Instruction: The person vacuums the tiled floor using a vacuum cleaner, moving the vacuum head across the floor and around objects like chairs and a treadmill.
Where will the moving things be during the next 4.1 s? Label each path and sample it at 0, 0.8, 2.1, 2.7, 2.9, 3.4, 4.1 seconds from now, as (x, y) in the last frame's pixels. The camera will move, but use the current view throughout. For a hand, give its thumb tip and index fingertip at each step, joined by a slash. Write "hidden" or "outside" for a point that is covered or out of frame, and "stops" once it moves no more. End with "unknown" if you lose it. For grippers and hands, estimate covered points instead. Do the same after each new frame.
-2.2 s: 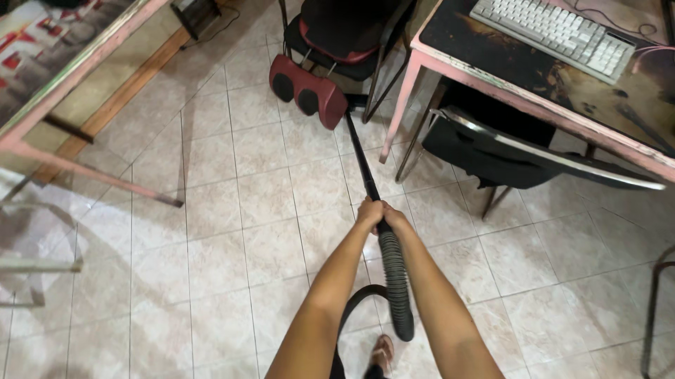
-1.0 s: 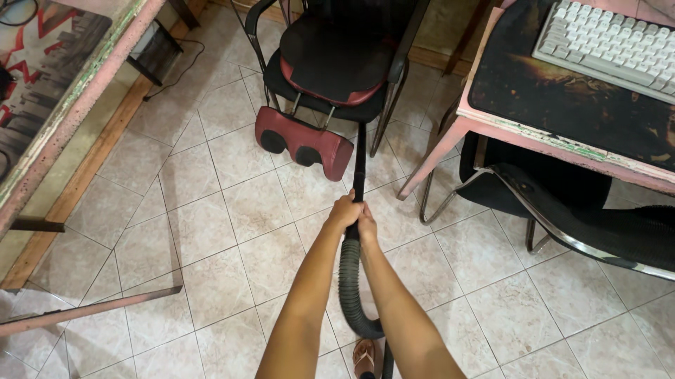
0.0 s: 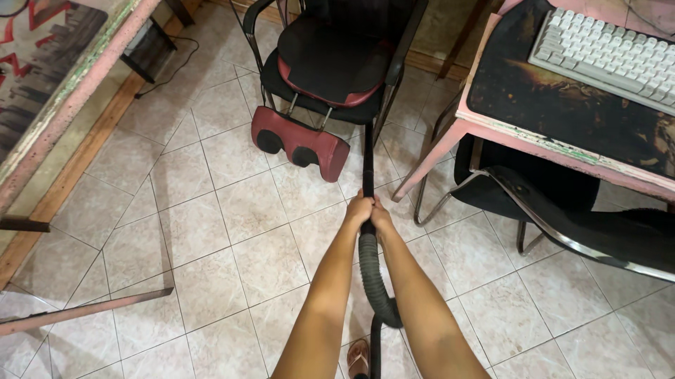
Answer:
black vacuum wand with floor head and hose: (368, 168) (371, 240) (360, 274) (417, 310) (435, 325) outside outside
left hand: (373, 199)/(369, 192) (392, 295)/(380, 293) (385, 335)/(377, 322) (456, 352)/(450, 343) (478, 370)/(472, 361) outside outside
right hand: (371, 203)/(372, 194) (391, 282)/(375, 292) (383, 343)/(381, 321) (461, 365)/(447, 348) outside/(470, 367) outside outside

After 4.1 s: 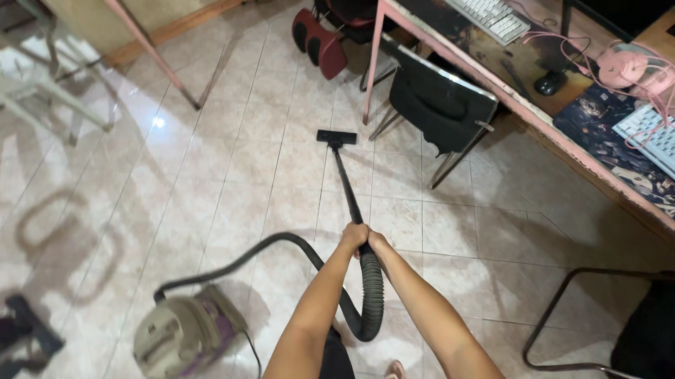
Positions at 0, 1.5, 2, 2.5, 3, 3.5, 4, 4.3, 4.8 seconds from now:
black vacuum wand with floor head and hose: (348, 189) (225, 163) (215, 148) (212, 153) (213, 155) (225, 172) (264, 215) (284, 242) (310, 249)
beige and purple vacuum canister: (188, 335) (190, 312) (196, 303) (153, 280) (123, 279) (125, 290) stops
left hand: (367, 227)/(359, 228) (147, 301)/(155, 307) (149, 289)/(142, 306) (109, 271)/(96, 263) (99, 257)/(68, 255) (204, 208)/(190, 203) (276, 251)/(284, 254) (309, 271)/(319, 277) (343, 271)/(353, 269)
right hand: (365, 222)/(354, 236) (218, 204)/(222, 204) (210, 198)/(215, 199) (203, 210)/(211, 208) (199, 215)/(209, 215) (221, 221)/(225, 225) (272, 275)/(277, 262) (301, 299)/(302, 283) (349, 301)/(345, 285)

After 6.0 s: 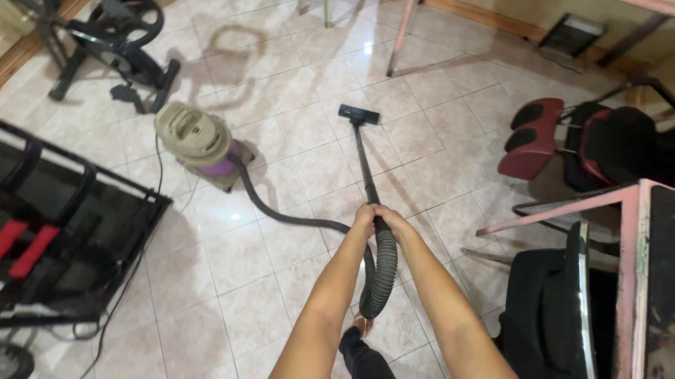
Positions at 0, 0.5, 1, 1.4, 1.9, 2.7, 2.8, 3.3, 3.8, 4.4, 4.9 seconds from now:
black vacuum wand with floor head and hose: (366, 171) (365, 219) (355, 295) (347, 293) (317, 205) (317, 263) (316, 274) (297, 331) outside outside (312, 350)
left hand: (376, 203)/(379, 203) (380, 256)/(374, 247) (379, 331)/(378, 320) (371, 331)/(380, 328) (347, 240)/(349, 240) (351, 312)/(345, 309) (348, 328)/(342, 323) outside outside outside outside
right hand: (375, 208)/(369, 206) (376, 263)/(372, 263) (372, 352)/(372, 340) (372, 343)/(377, 334) (339, 247)/(337, 252) (348, 306)/(340, 315) (344, 328)/(338, 323) outside outside outside outside

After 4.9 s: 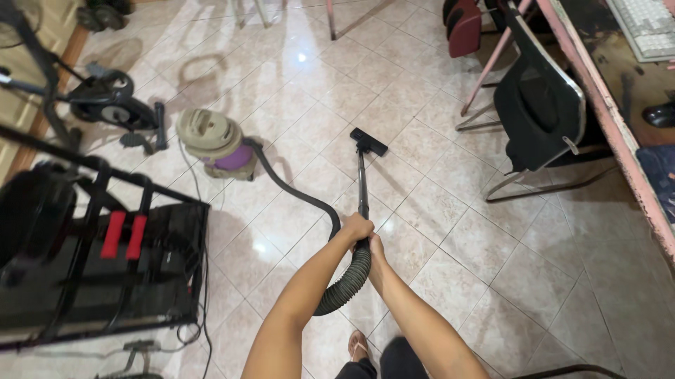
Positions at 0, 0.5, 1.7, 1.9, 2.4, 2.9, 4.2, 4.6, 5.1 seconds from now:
black vacuum wand with floor head and hose: (363, 187) (381, 137) (364, 147) (352, 159) (331, 185) (365, 175) (450, 161) (422, 179) (378, 208)
left hand: (369, 225)/(361, 225) (381, 171)/(375, 171) (354, 186)/(354, 189) (337, 199)/(338, 204) (310, 223)/(308, 224) (342, 213)/(342, 213) (421, 187)/(418, 191) (396, 212)/(395, 216) (354, 242)/(355, 247)
right hand: (365, 226)/(358, 229) (378, 171)/(371, 174) (350, 186)/(358, 180) (332, 202)/(344, 198) (312, 223)/(302, 223) (337, 214)/(333, 210) (413, 183)/(427, 191) (394, 213)/(398, 209) (354, 241)/(351, 236)

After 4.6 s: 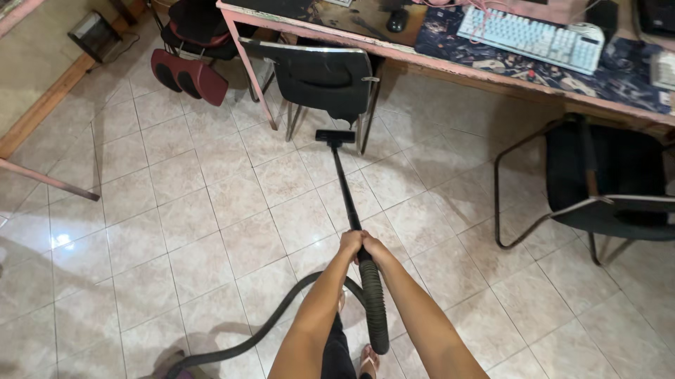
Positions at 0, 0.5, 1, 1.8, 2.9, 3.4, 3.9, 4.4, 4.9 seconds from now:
black vacuum wand with floor head and hose: (345, 189) (351, 244) (371, 284) (400, 265) (448, 140) (456, 112) (461, 112) (466, 143) (451, 186)
left hand: (362, 230)/(362, 233) (371, 286)/(374, 288) (398, 334)/(391, 334) (423, 311)/(415, 312) (457, 176)/(456, 177) (463, 133)/(461, 135) (463, 136)/(463, 136) (470, 180)/(468, 182) (455, 223)/(452, 225)
right hand: (361, 232)/(357, 227) (370, 286)/(361, 286) (393, 327)/(383, 334) (417, 308)/(410, 316) (451, 177)/(450, 174) (458, 134)/(454, 131) (459, 139)/(462, 134) (467, 183)/(467, 180) (453, 225)/(448, 221)

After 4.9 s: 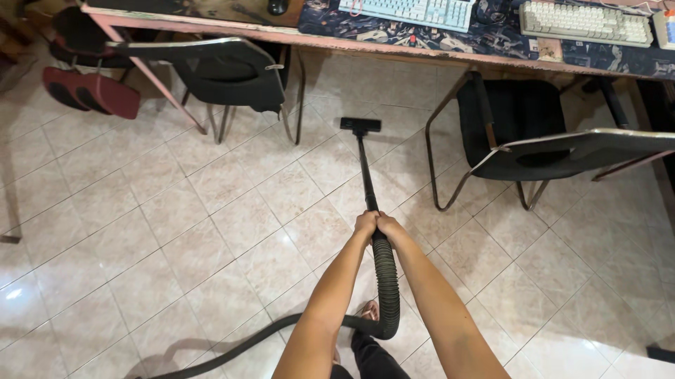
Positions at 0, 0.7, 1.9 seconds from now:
black vacuum wand with floor head and hose: (367, 177) (347, 230) (106, 331)
left hand: (377, 213)/(376, 215) (359, 259)/(364, 263) (148, 353)/(158, 342)
right hand: (377, 215)/(372, 211) (361, 263)/(356, 262) (170, 338)/(166, 333)

